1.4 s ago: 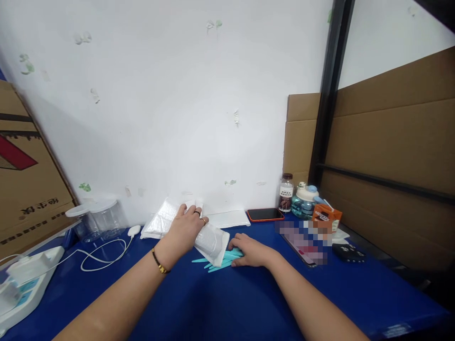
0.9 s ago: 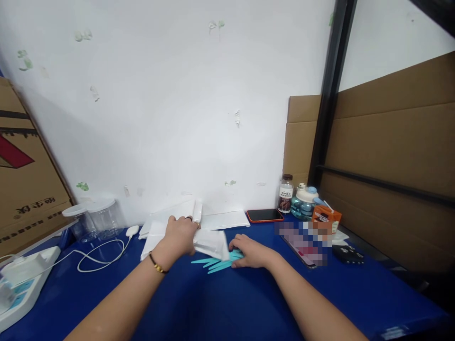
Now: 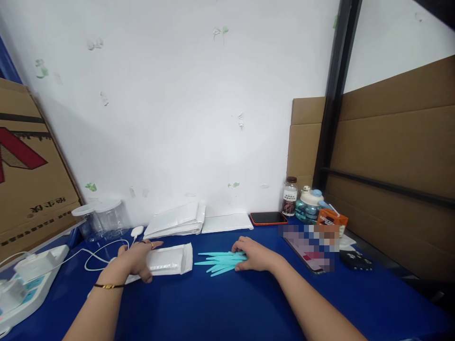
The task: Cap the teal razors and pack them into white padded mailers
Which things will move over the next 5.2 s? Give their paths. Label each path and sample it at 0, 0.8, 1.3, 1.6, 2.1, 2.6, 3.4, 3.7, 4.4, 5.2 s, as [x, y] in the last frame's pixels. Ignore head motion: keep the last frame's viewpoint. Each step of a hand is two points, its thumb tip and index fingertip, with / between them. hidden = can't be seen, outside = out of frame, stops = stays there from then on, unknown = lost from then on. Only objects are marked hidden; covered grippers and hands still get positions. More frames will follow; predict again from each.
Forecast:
left hand: [144, 277]/[162, 244] [213, 250]/[212, 251] [212, 243]/[213, 238] [216, 250]/[216, 245] [222, 249]/[220, 250] [219, 254]/[220, 248] [214, 247]/[213, 248] [214, 254]/[214, 248] [215, 248]/[214, 241] [222, 253]/[220, 257]
right hand: [237, 273]/[233, 254] [240, 247]/[239, 245] [249, 243]/[250, 243] [237, 262]/[236, 258] [238, 246]/[240, 247] [242, 249]/[243, 249] [245, 245]/[246, 245] [242, 248]/[241, 247] [247, 252]/[249, 251] [246, 256]/[246, 254]

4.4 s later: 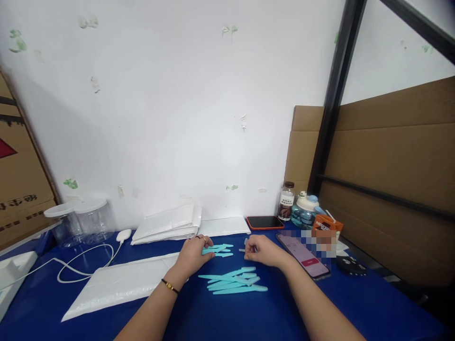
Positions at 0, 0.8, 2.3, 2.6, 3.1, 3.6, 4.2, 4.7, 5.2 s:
teal razor: [240, 290] [240, 290] [240, 290] [240, 290] [240, 290] [240, 290] [226, 271] [219, 251] [223, 254]
left hand: [213, 255]/[212, 247] [220, 261]/[218, 265] [224, 275]/[221, 275] [213, 253]/[211, 252] [229, 279]/[227, 274] [214, 256]/[214, 248] [220, 271]/[219, 273] [215, 255]/[214, 257] [218, 259]/[217, 261]
right hand: [247, 259]/[249, 257] [246, 263]/[245, 261] [238, 280]/[239, 276] [250, 254]/[250, 254] [247, 279]/[247, 275] [253, 253]/[252, 251] [257, 275]/[255, 271] [250, 246]/[245, 245] [243, 255]/[240, 254]

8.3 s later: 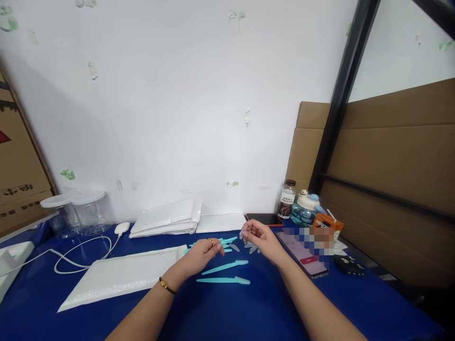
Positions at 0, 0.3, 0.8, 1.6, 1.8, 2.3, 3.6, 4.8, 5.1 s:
teal razor: [218, 244] [218, 245] [218, 244] [222, 273] [222, 273] [222, 273] [222, 273] hidden hidden
teal razor: hidden hidden hidden [213, 248] [213, 248] [214, 242] [218, 245] [221, 282] [221, 282]
clear razor cap: [242, 233] [239, 236] [241, 235] [239, 274] [239, 274] [239, 274] [239, 274] hidden hidden
left hand: [222, 243]/[223, 257] [223, 245]/[224, 258] [221, 244]/[217, 251] [215, 255]/[216, 251] [212, 252]/[213, 250] [212, 238]/[214, 244] [223, 245]/[225, 254] [217, 251]/[215, 258] [220, 255]/[220, 262]
right hand: [244, 232]/[244, 232] [240, 236]/[240, 236] [244, 229]/[246, 232] [237, 249]/[237, 248] [240, 247]/[239, 250] [239, 238]/[238, 241] [238, 240]/[235, 241] [242, 251]/[241, 254] [238, 255]/[235, 258]

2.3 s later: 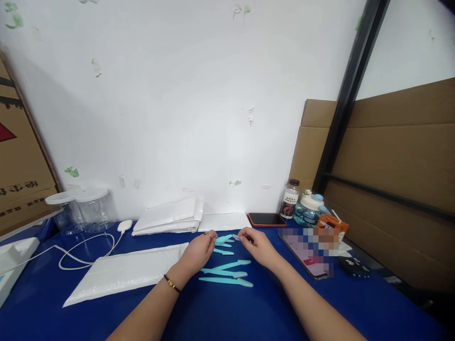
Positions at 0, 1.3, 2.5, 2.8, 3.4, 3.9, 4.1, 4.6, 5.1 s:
teal razor: [216, 242] [221, 245] [224, 282] [224, 282] [224, 282] [224, 282] hidden hidden hidden
left hand: [215, 237]/[217, 243] [226, 245]/[228, 254] [219, 250]/[218, 257] [222, 254]/[222, 261] [209, 244]/[209, 248] [220, 254]/[219, 260] [219, 261]/[222, 266] [217, 256]/[219, 262] [223, 259]/[224, 265]
right hand: [242, 238]/[241, 241] [241, 240]/[238, 240] [245, 250]/[243, 254] [240, 255]/[238, 258] [268, 250]/[262, 250] [254, 257]/[249, 256] [255, 259]/[252, 259] [254, 264]/[252, 263] [255, 259]/[252, 261]

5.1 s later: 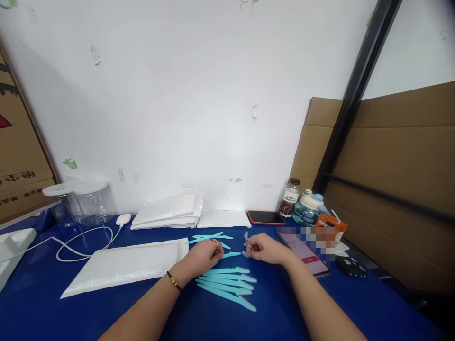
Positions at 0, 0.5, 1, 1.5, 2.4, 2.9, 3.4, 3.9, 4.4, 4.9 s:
teal razor: hidden hidden [214, 245] [221, 251] [223, 255] stops
teal razor: hidden [211, 236] [211, 236] [211, 236] [207, 236] [218, 233] stops
clear razor cap: hidden hidden hidden hidden [251, 242] [250, 240] [245, 229] [244, 229] [241, 230] [239, 233]
left hand: [221, 255]/[221, 261] [223, 258]/[224, 264] [212, 244]/[213, 246] [217, 251]/[216, 252] [202, 236]/[200, 241] [212, 235]/[211, 240] [219, 237]/[217, 242] [217, 231]/[216, 239] stops
right hand: [253, 256]/[250, 257] [246, 259]/[243, 261] [252, 245]/[251, 245] [242, 249]/[242, 252] [255, 243]/[253, 243] [254, 244]/[251, 242] [246, 228]/[249, 227] [247, 226]/[250, 226] [244, 229]/[247, 228] [242, 231]/[244, 231]

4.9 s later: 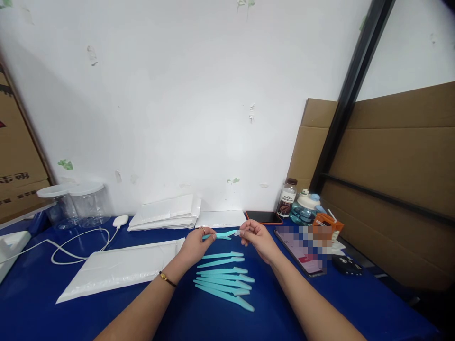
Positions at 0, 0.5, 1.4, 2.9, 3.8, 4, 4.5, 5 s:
bunch of teal razors: hidden hidden [224, 279] [224, 279] [239, 263] [237, 260] [235, 250] [224, 285]
teal razor: [219, 235] [221, 238] [220, 252] hidden hidden hidden hidden hidden
teal razor: hidden hidden [213, 239] [219, 248] hidden hidden hidden hidden
left hand: [216, 235]/[215, 238] [218, 238]/[217, 241] [207, 239]/[207, 241] [216, 248]/[216, 248] [227, 277]/[229, 257] [227, 275]/[227, 259] [226, 266]/[225, 253] [235, 280]/[235, 272]
right hand: [240, 231]/[242, 232] [235, 239]/[237, 236] [242, 236]/[239, 237] [236, 246]/[237, 245] [242, 235]/[240, 236] [240, 233]/[234, 241] [257, 223]/[242, 220] [208, 280]/[215, 239]

